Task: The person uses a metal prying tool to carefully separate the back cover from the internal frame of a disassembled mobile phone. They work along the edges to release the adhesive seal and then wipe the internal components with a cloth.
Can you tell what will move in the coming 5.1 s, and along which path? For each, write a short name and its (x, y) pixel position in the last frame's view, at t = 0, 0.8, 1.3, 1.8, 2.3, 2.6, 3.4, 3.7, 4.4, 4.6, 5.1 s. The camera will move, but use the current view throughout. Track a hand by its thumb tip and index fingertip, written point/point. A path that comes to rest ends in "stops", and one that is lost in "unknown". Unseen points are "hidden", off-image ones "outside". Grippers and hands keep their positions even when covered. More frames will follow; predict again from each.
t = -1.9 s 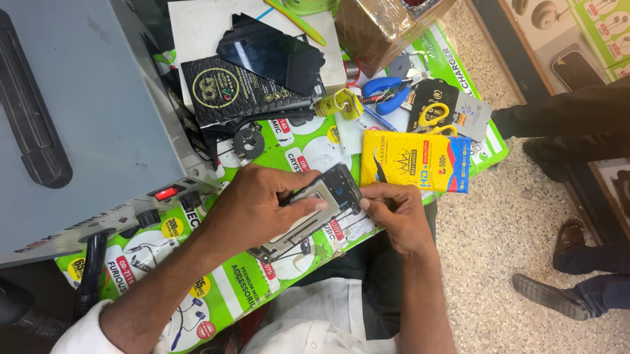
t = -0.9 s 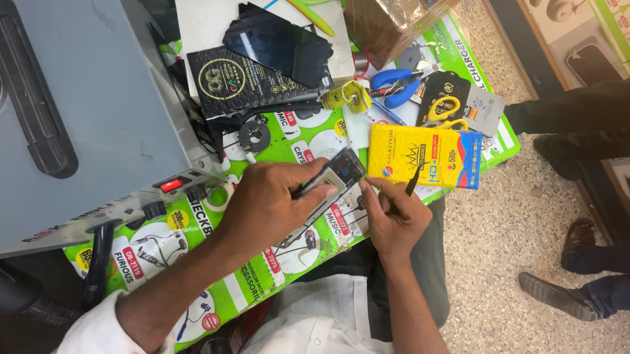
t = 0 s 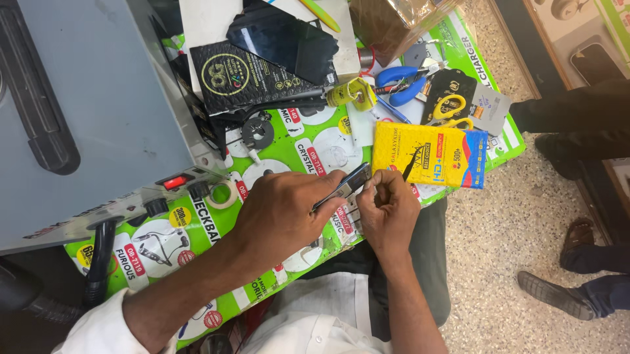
disassembled phone frame: (330, 197) (329, 205) (332, 211) (334, 211) (336, 212) stops
left hand: (343, 206)/(342, 177) (343, 199)/(343, 171) (346, 205)/(345, 180) (346, 208)/(347, 186) (349, 208)/(348, 185) (351, 209)/(350, 186) (352, 210)/(353, 185) stops
right hand: (367, 184)/(373, 186) (380, 192)/(372, 177) (382, 195)/(376, 183) (381, 191)/(376, 180) (386, 195)/(374, 181) (386, 193)/(378, 181) (389, 194)/(380, 180) (388, 197)/(378, 182) (390, 198)/(379, 183) (390, 198)/(379, 183) (393, 204)/(381, 185)

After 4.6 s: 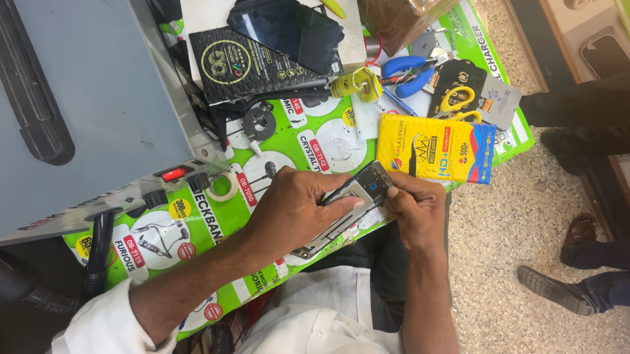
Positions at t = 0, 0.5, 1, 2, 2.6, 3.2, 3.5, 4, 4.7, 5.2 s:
right hand: (393, 191)/(382, 177) (396, 197)/(384, 178) (393, 186)/(397, 205) (398, 190)/(383, 180) (402, 180)/(407, 204) (395, 189)/(385, 182) (399, 177)/(401, 199) (396, 190)/(382, 176) (393, 185)/(385, 180) (394, 184)/(383, 175)

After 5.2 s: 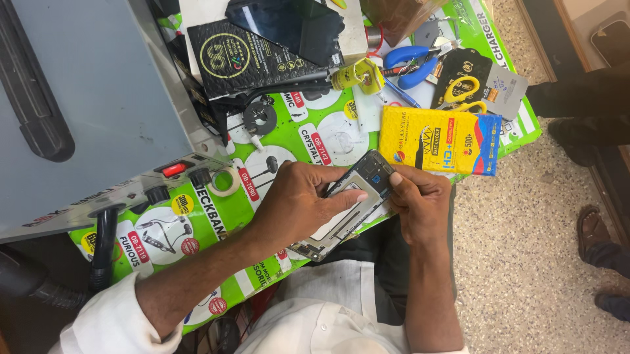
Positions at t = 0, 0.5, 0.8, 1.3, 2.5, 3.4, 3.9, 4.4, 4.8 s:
right hand: (397, 178)/(386, 168) (399, 178)/(388, 171) (395, 180)/(386, 168) (397, 179)/(385, 181) (397, 187)/(386, 176) (395, 187)/(387, 172) stops

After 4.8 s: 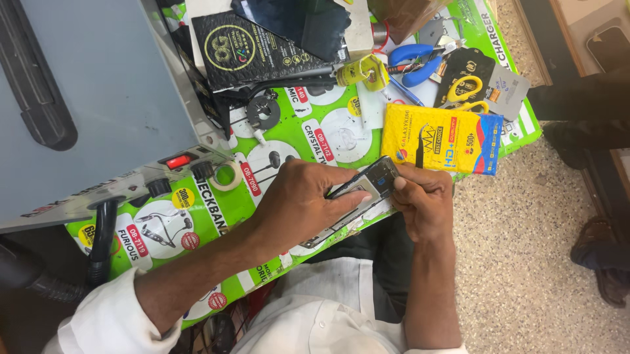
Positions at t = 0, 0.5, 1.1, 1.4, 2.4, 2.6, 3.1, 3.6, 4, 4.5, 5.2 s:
disassembled phone frame: (350, 202) (348, 202) (340, 203) (336, 205) (344, 211) (346, 211) (346, 211) (349, 219) (348, 221) (349, 222) (341, 224)
black curved metal tweezers (prying tool): (419, 159) (417, 162) (415, 162) (414, 163) (411, 164) (409, 159) (410, 163) (408, 165) (401, 166) (399, 168) (400, 162)
left hand: (365, 199)/(363, 183) (362, 201)/(361, 185) (359, 197)/(352, 182) (360, 197)/(355, 182) (361, 208)/(360, 195) (361, 208)/(354, 198) (360, 208)/(360, 192) (366, 217)/(356, 206) (366, 218)/(356, 211) (368, 220)/(354, 214) (365, 217)/(355, 209)
right hand: (400, 182)/(388, 168) (395, 186)/(384, 173) (395, 185)/(383, 172) (394, 182)/(383, 175) (390, 183)/(383, 192) (411, 168)/(397, 180) (396, 188)/(381, 178) (385, 185)/(403, 204) (388, 185)/(397, 202) (393, 187)/(399, 204) (376, 188)/(375, 188)

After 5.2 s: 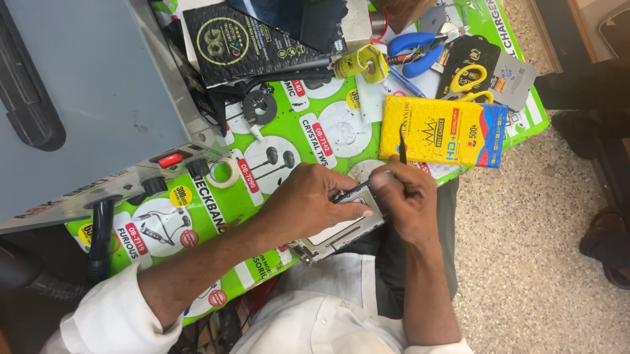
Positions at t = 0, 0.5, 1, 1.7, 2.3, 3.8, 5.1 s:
disassembled phone frame: (343, 219) (348, 241) (352, 265) (303, 160) (302, 171) (309, 170) (326, 223)
black curved metal tweezers (prying tool): (403, 155) (405, 177) (415, 197) (372, 203) (391, 214) (383, 219) (378, 217)
left hand: (367, 212)/(356, 204) (375, 232)/(371, 226) (374, 255)/(377, 249) (300, 159)/(277, 87) (296, 154)/(289, 115) (304, 151)/(298, 113) (331, 223)/(305, 221)
right hand: (378, 182)/(377, 182) (426, 228)/(378, 180) (422, 240)/(380, 195) (379, 213)/(365, 187) (394, 222)/(401, 209) (387, 221)/(389, 207) (378, 224)/(381, 213)

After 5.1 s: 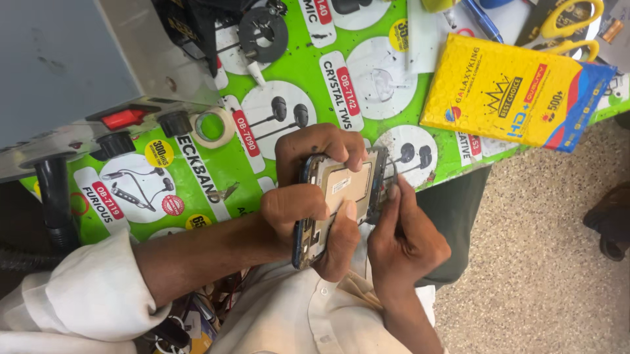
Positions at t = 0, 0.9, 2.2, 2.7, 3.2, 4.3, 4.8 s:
disassembled phone frame: (342, 202) (345, 207) (335, 206) (335, 207) (326, 121) (339, 108) (339, 110)
black curved metal tweezers (prying tool): (397, 185) (391, 191) (381, 208) (380, 204) (407, 202) (407, 179) (408, 179)
left hand: (347, 199)/(316, 198) (354, 212)/(324, 210) (347, 210)/(305, 205) (348, 210)/(304, 206) (330, 129)/(299, 90) (342, 108)/(304, 87) (340, 112)/(302, 91)
right hand: (395, 193)/(401, 181) (389, 204)/(397, 189) (382, 222)/(388, 207) (386, 225)/(393, 204) (406, 206)/(411, 192) (414, 187)/(421, 175) (415, 188)/(422, 175)

